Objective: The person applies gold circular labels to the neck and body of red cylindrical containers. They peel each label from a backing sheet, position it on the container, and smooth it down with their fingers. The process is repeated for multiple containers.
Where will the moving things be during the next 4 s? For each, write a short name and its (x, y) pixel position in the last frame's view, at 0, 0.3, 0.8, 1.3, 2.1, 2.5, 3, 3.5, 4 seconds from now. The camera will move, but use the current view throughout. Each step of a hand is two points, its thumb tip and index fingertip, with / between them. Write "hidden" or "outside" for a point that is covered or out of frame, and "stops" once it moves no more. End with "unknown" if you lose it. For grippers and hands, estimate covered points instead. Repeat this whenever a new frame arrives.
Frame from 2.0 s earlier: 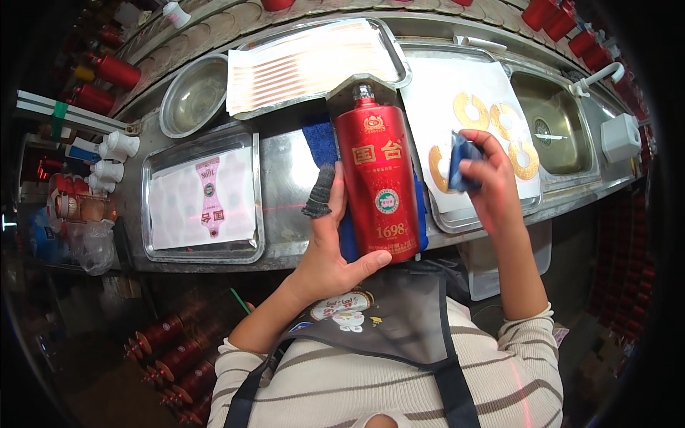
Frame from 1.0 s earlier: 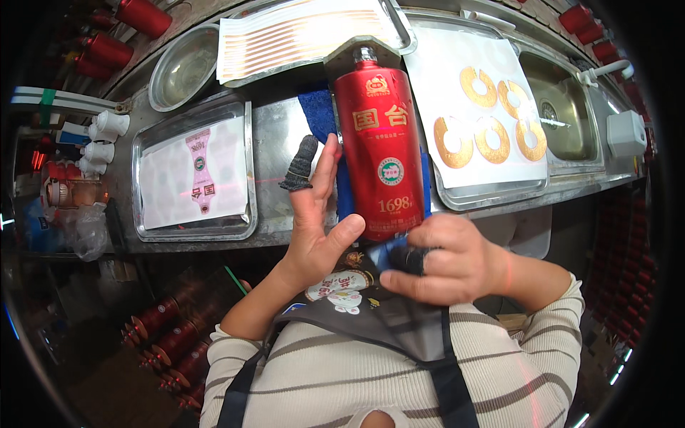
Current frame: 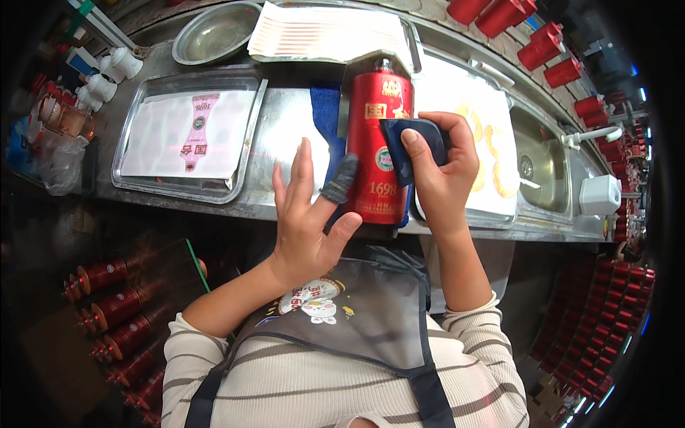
blue squeegee card: (412, 148) (436, 131) (339, 193) (447, 91) (399, 219) (368, 238) (428, 224) (421, 129) (432, 149)
left hand: (362, 216)/(358, 174) (374, 148)/(368, 129) (303, 144)/(314, 156) (329, 169)/(331, 139) (358, 214)/(360, 162) (363, 214)/(355, 156) (366, 223)/(357, 169) (357, 140)/(355, 128) (271, 51)/(257, 55)
right hand: (414, 132)/(426, 120) (428, 114)/(440, 104) (356, 185)/(334, 170) (435, 77)/(446, 73) (388, 234)/(379, 217) (374, 241)/(364, 227) (427, 208)/(436, 210) (426, 114)/(437, 116) (435, 133)/(445, 133)

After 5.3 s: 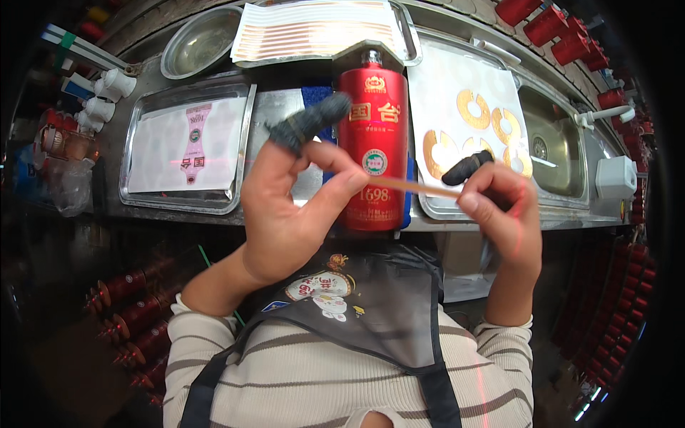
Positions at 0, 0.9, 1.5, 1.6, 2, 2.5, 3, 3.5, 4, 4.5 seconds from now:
blue squeegee card: hidden (434, 264) (431, 262) (429, 263) (427, 263) (424, 263) stops
thin gold label strip: (412, 187) (376, 219) (376, 218) (376, 218) (375, 219) (374, 219) (372, 219) (377, 220) stops
left hand: (354, 172)/(335, 104) (334, 211)/(318, 169) (337, 211)/(322, 171) (337, 212)/(324, 171) (338, 211)/(326, 176) (340, 212)/(327, 176) (330, 206)/(318, 169) (363, 216)/(339, 157) (362, 215)/(338, 160) (376, 224)/(354, 173)
right hand: (459, 197)/(467, 202) (418, 221)/(424, 227) (414, 218)/(419, 226) (413, 218)/(418, 226) (410, 217)/(418, 226) (408, 218)/(416, 225) (414, 217)/(416, 213) (399, 213)/(415, 199) stops

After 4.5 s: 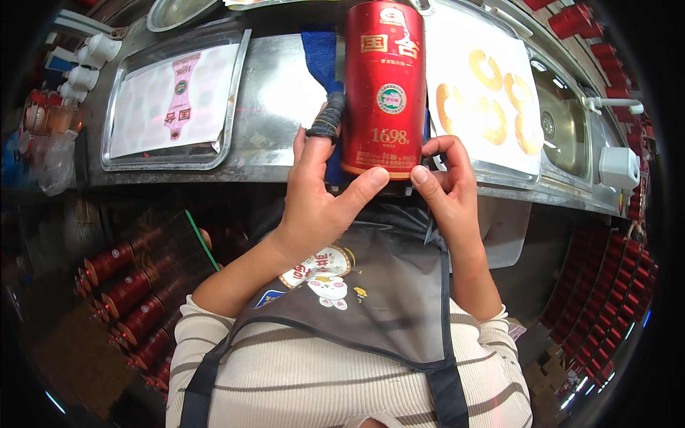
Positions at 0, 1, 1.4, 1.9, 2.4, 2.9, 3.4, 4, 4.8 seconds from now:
blue squeegee card: (431, 223) (444, 224) (446, 226) (435, 223) hidden hidden hidden hidden hidden
thin gold label strip: (385, 174) (396, 167) (399, 166) (386, 166) (389, 168) (387, 173) (384, 170) (382, 173) (378, 174)
left hand: (385, 175)/(357, 120) (376, 219)/(368, 195) (357, 207)/(351, 169) (374, 213)/(357, 193) (389, 175)/(377, 115) (346, 202)/(347, 172) (374, 194)/(382, 176) (343, 200)/(341, 165) (354, 189)/(348, 141)
right hand: (412, 166)/(426, 150) (429, 162)/(439, 148) (430, 165)/(439, 150) (418, 162)/(427, 148) (420, 176)/(423, 160) (428, 178)/(438, 181) (424, 174)/(431, 176) (422, 180)/(430, 180) (420, 175)/(424, 180)

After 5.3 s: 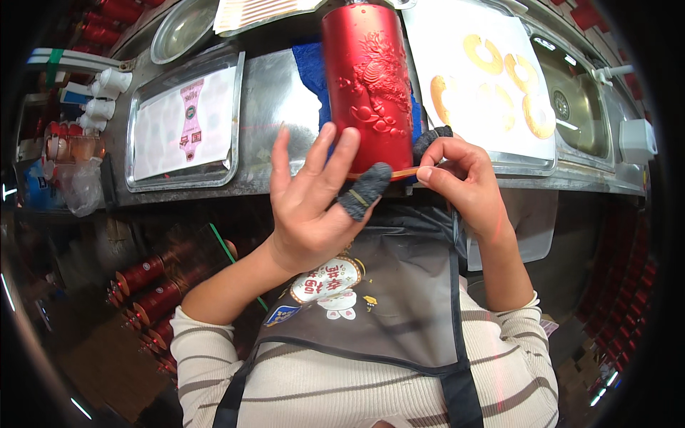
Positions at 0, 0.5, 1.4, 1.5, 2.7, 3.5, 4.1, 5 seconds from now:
red bottle with gold lettering: (368, 90) (368, 92) (369, 91) (368, 91) (359, 92) (351, 91) (353, 86) (361, 91)
blue squeegee card: hidden hidden (450, 223) (446, 225) hidden hidden (424, 222) (420, 215)
thin gold label strip: (390, 174) (380, 176) (378, 175) (378, 176) (375, 178) (355, 175) (376, 167) (361, 177)
left hand: (358, 193)/(377, 167) (365, 194)/(349, 148) (370, 187)/(354, 136) (365, 194)/(349, 145) (338, 210)/(336, 181) (335, 204)/(343, 176) (356, 198)/(367, 195) (380, 175)/(340, 89)
right hand: (419, 172)/(425, 175) (421, 179)/(424, 180) (416, 173)/(421, 172) (414, 172)/(422, 170) (355, 179)/(408, 147) (368, 172)/(394, 146) (418, 171)/(414, 151) (414, 209)/(408, 197)

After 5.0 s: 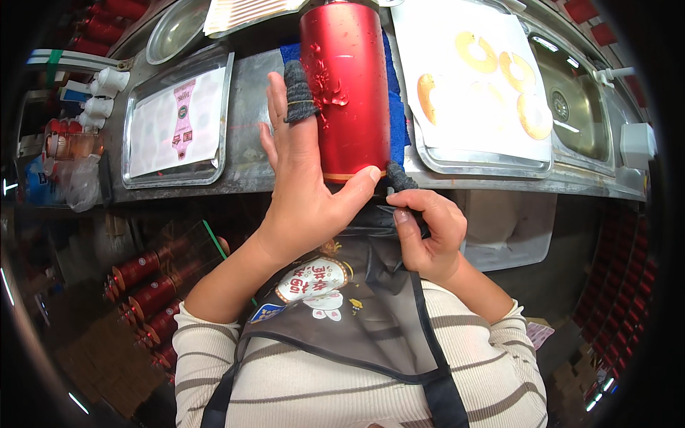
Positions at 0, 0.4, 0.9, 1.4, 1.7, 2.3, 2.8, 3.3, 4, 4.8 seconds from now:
red bottle with gold lettering: (346, 90) (340, 90) (342, 90) (341, 91) (349, 88) (360, 90) (394, 82) (180, 291) (189, 345) hidden
thin gold label strip: (346, 177) (344, 173) (345, 174) (346, 175) (351, 171) (365, 175) (408, 144) hidden hidden hidden
left hand: (365, 174)/(324, 88) (357, 196)/(326, 108) (374, 161)/(374, 143) (345, 173)/(296, 109) (355, 169)/(308, 107) (321, 171)/(296, 106) outside (163, 298)/(161, 303) (170, 357)/(167, 366) outside
right hand: (401, 209)/(394, 198) (397, 208)/(393, 199) (393, 208)/(389, 197) (393, 205)/(390, 190) (396, 207)/(390, 197) (387, 220)/(386, 204) (399, 158)/(424, 78) (312, 179)/(242, 146) (334, 142)/(291, 83) (437, 74)/(433, 34)

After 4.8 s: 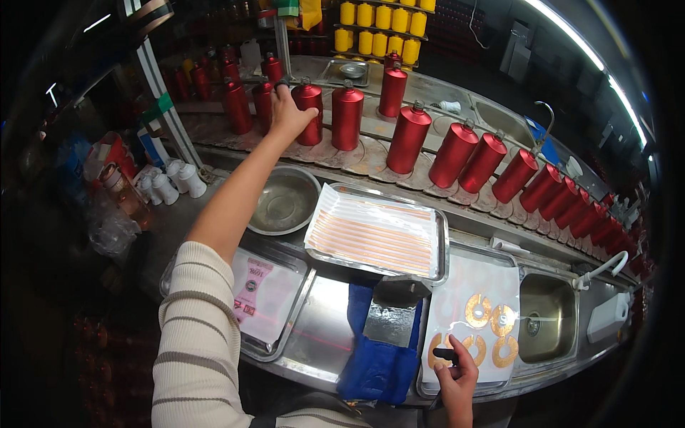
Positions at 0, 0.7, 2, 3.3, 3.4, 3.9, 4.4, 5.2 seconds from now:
plain red bottle: (308, 114) (295, 149) (308, 301) (342, 331) (342, 332) (342, 340) (340, 340) (329, 338)
pink printed decal label: (250, 290) (250, 290) (250, 290) (250, 290) (250, 290) (200, 233) (200, 230) (254, 349)
left hand: (315, 111)/(286, 86) (302, 146)/(283, 113) (314, 296)/(306, 259) (200, 230)/(194, 212) (203, 228)/(198, 213) (201, 223)/(193, 213) (200, 215)/(189, 209) (222, 334)/(217, 295)
right hand: (436, 366)/(451, 336) (391, 346)/(408, 316) (306, 357)/(334, 312) (333, 399)/(372, 339) (331, 400)/(371, 341) (329, 407)/(367, 350) (327, 406)/(368, 351) (336, 398)/(352, 345)

